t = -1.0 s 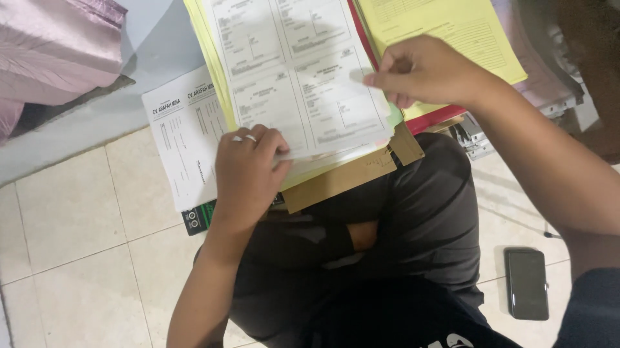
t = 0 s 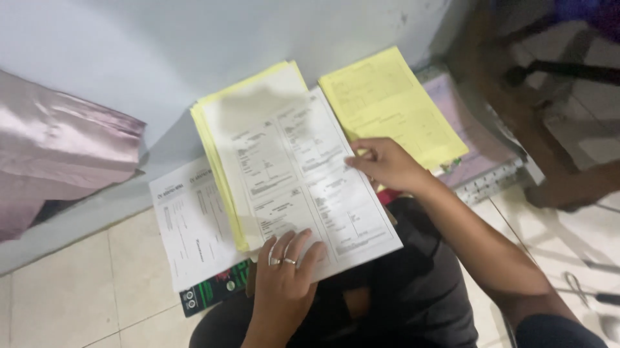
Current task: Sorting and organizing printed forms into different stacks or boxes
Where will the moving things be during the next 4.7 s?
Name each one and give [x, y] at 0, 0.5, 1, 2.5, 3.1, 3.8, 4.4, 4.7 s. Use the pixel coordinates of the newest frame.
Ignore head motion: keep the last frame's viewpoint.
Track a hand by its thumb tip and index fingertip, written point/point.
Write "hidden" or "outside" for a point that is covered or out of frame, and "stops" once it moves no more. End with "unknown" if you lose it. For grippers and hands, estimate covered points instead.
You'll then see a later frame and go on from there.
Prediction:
white printed form with four panels: [308, 189] [226, 229] [59, 322] [126, 252] [130, 248] [131, 248] [109, 277] [109, 277]
blank white sheet of paper: [250, 108] [250, 108] [250, 108] [250, 108] [250, 108] [250, 108] [279, 165] [285, 158]
left hand: [323, 269]/[319, 244] [264, 265]/[237, 241] [171, 276]/[165, 257] [215, 277]/[171, 250] [203, 268]/[169, 253] [207, 267]/[174, 252] [210, 268]/[168, 246] [220, 233]/[169, 207]
right hand: [352, 163]/[348, 154] [342, 158]/[334, 141] [213, 214]/[202, 173] [218, 216]/[232, 195] [220, 217]/[227, 198] [215, 206]/[222, 206] [297, 254]/[282, 216] [324, 221]/[308, 212]

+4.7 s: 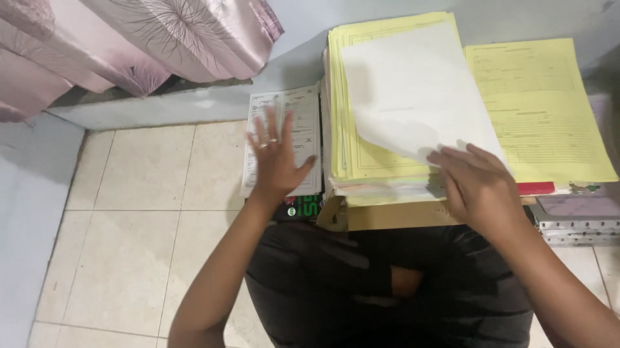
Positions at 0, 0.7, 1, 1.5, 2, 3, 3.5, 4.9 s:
blank white sheet of paper: [418, 99] [413, 127] [316, 132] [297, 163] [298, 181] [281, 139] stops
left hand: [317, 154]/[286, 110] [295, 146]/[298, 143] [228, 149]/[242, 136] [249, 171]/[255, 167] [259, 160]/[257, 174] [246, 161]/[242, 160] [252, 158]/[231, 148] [286, 195]/[256, 157]
right hand: [449, 173]/[436, 158] [523, 117]/[507, 111] [375, 90]/[365, 78] [291, 96]/[287, 76] [288, 94]/[285, 80] [315, 62]/[309, 69] [311, 70]/[307, 75] [312, 71]/[306, 77]

